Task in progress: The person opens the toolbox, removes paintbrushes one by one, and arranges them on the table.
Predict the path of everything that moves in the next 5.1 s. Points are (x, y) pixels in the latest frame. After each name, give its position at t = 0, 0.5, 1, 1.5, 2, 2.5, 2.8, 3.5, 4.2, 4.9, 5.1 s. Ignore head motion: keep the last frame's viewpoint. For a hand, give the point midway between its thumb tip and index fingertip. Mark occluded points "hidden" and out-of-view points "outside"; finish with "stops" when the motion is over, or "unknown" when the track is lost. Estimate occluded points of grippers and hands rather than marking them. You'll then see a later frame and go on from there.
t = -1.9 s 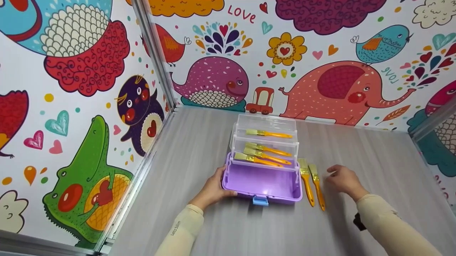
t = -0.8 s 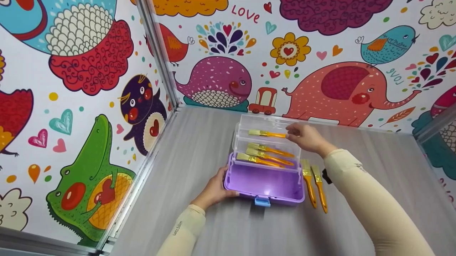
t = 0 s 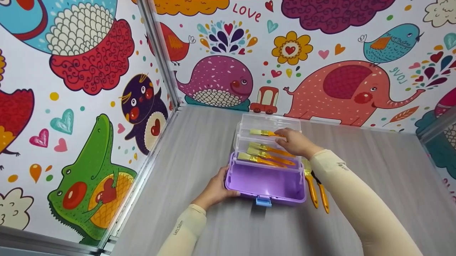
orange-handled paintbrush: (272, 134) (272, 136) (270, 139) (270, 139) (271, 139) (271, 139) (271, 139) (272, 141) (273, 136) (298, 129) (306, 133)
right hand: (274, 141) (275, 143) (274, 144) (273, 145) (273, 144) (273, 144) (273, 145) (274, 145) (276, 142) (301, 136) (309, 139)

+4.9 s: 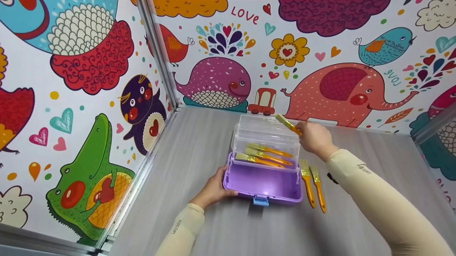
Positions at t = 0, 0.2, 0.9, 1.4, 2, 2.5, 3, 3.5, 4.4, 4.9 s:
orange-handled paintbrush: (295, 129) (303, 133) (325, 155) (336, 178) (335, 185) (331, 187) (328, 188) stops
right hand: (298, 136) (305, 140) (327, 165) (336, 183) (335, 190) (332, 192) stops

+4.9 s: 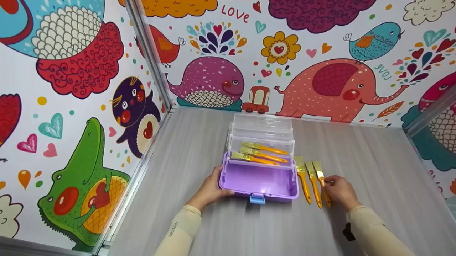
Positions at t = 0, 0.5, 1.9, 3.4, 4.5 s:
right hand: (326, 188) (328, 188) (269, 159) (258, 166) (257, 167)

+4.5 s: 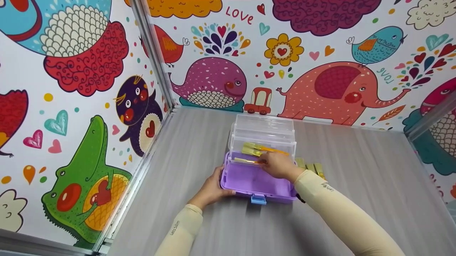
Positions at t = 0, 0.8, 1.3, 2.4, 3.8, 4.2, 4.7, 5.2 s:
orange-handled paintbrush: (258, 163) (258, 161) (259, 160) (278, 147) (330, 162) (336, 173) (336, 180) (335, 183)
right hand: (258, 168) (258, 166) (258, 165) (279, 154) (331, 170) (335, 177) (339, 185) (336, 187)

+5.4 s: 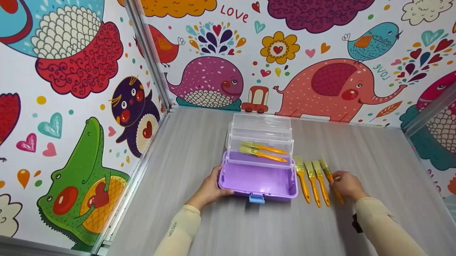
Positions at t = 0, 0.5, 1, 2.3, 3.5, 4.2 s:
right hand: (332, 185) (332, 185) (333, 185) (337, 185) (322, 161) (294, 150)

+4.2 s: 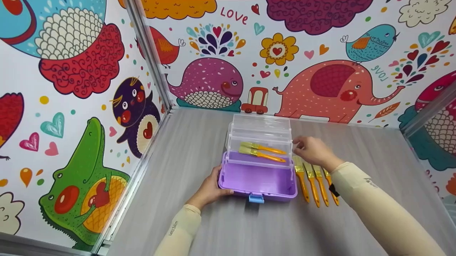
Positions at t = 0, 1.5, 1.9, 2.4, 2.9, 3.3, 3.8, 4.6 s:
orange-handled paintbrush: (262, 155) (262, 155) (263, 155) (263, 155) (262, 155) (262, 157) (264, 150) (287, 145)
right hand: (293, 150) (267, 155) (267, 157) (267, 158) (266, 159) (266, 160) (268, 155) (291, 152)

